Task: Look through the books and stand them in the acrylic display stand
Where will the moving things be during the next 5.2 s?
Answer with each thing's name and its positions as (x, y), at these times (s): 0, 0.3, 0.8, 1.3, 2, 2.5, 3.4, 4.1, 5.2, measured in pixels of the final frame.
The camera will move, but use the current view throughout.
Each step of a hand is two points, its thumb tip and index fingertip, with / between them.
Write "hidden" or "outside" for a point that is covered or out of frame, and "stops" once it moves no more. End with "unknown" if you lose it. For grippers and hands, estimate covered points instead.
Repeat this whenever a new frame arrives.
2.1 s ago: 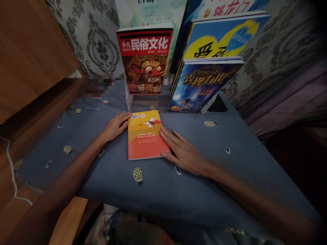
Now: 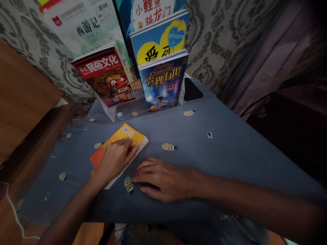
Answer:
orange and yellow paperback book: (120, 154) (121, 155) (128, 141) (127, 137) (127, 137) (128, 137) (128, 138) stops
left hand: (134, 145)/(133, 146) (113, 150)/(113, 141) (120, 147)/(115, 143) (134, 158)/(131, 143) (133, 154)/(135, 146) (136, 157)/(135, 147) (137, 121)/(140, 116) (113, 129)/(117, 124) (126, 146)/(132, 139)

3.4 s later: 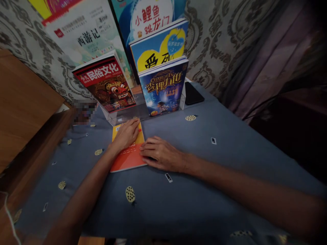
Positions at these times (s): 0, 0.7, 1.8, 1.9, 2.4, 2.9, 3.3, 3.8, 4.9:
orange and yellow paperback book: (129, 145) (128, 146) (127, 146) (127, 145) (128, 145) (127, 148) (124, 154) stops
left hand: (137, 127)/(141, 121) (114, 135)/(118, 130) (127, 154)/(133, 146) (132, 143)/(137, 137) (139, 136)/(142, 129) (144, 174)/(147, 158) (126, 179)/(123, 182) (146, 160)/(141, 148) (116, 153)/(114, 143)
right hand: (142, 158)/(140, 158) (141, 158)/(138, 158) (141, 158)/(138, 158) (141, 158)/(138, 158) (145, 146)/(138, 146) (145, 138)/(137, 134) (147, 129)/(141, 125) (147, 132)/(140, 131) (140, 153)/(137, 153)

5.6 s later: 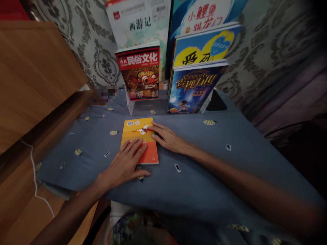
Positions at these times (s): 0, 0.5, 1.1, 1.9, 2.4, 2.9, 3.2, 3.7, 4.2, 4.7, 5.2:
left hand: (149, 169)/(147, 145) (145, 160)/(148, 147) (129, 133)/(124, 123) (124, 143)/(125, 141) (126, 143)/(132, 136) (148, 129)/(156, 123) (150, 134)/(160, 128) (152, 175)/(158, 156) (149, 165)/(155, 158) (152, 162)/(153, 154) (155, 137)/(149, 132)
right hand: (152, 136)/(146, 129) (150, 142)/(146, 129) (150, 146)/(147, 129) (155, 137)/(145, 136) (161, 148)/(147, 145) (161, 147)/(148, 145) (163, 147)/(150, 144) (172, 137)/(161, 137) (171, 140)/(159, 140) (166, 147)/(155, 149) (154, 177)/(143, 182)

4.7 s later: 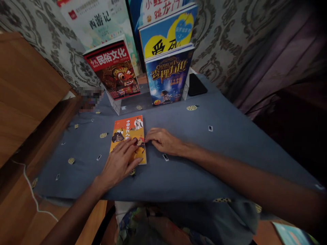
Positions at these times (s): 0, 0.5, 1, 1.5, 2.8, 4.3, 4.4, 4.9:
orange and yellow paperback book: (128, 140) (122, 137) (122, 138) (122, 145) (108, 192) (122, 93) stops
left hand: (139, 156)/(140, 149) (142, 131)/(136, 128) (139, 127)/(136, 129) (115, 133)/(113, 130) (82, 179)/(93, 174) (102, 91)/(103, 91) (103, 91)/(105, 92) (106, 94)/(108, 92)
right hand: (152, 139)/(142, 143) (143, 170)/(133, 177) (145, 151)/(136, 153) (139, 144)/(134, 134) (136, 183)/(125, 172) (139, 95)/(137, 83) (139, 96)/(138, 84) (139, 100)/(136, 87)

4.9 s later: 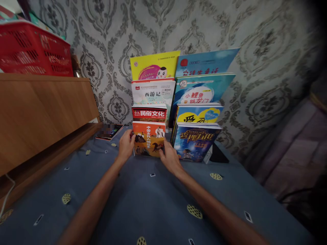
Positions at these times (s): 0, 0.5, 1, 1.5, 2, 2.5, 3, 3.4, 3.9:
left hand: (134, 134)/(136, 133) (134, 135)/(136, 133) (134, 135)/(136, 133) (135, 135)/(135, 131) (133, 135)/(136, 130) (132, 133)/(135, 130) (114, 137)/(110, 134) (112, 134)/(109, 136) (110, 140)/(107, 144)
right hand: (161, 149)/(161, 136) (161, 149)/(161, 136) (160, 149)/(161, 137) (161, 150)/(162, 142) (160, 149)/(161, 143) (159, 155)/(162, 143) (154, 166)/(149, 154) (154, 169)/(147, 161) (151, 173)/(143, 169)

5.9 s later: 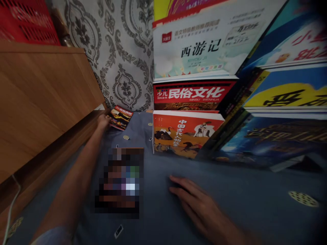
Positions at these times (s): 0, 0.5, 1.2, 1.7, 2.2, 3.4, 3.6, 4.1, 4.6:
black book with colorful thumbnails: (121, 181) (121, 181) (121, 181) (136, 215) (178, 229) (181, 231) (183, 236) outside outside
thin red and dark magazine: (120, 118) (110, 141) (118, 127) stops
left hand: (112, 116)/(110, 115) (95, 146)/(98, 145) (111, 139)/(109, 135) (135, 187)/(133, 169) (159, 185)/(160, 170) (165, 189)/(169, 174) (164, 190)/(175, 176) outside outside
right hand: (183, 197)/(167, 191) (180, 196)/(166, 192) (179, 198)/(166, 193) (179, 185)/(167, 175) (201, 195)/(188, 182) (200, 210)/(192, 185) (203, 210)/(193, 184) (206, 207)/(192, 186) (205, 206)/(193, 185)

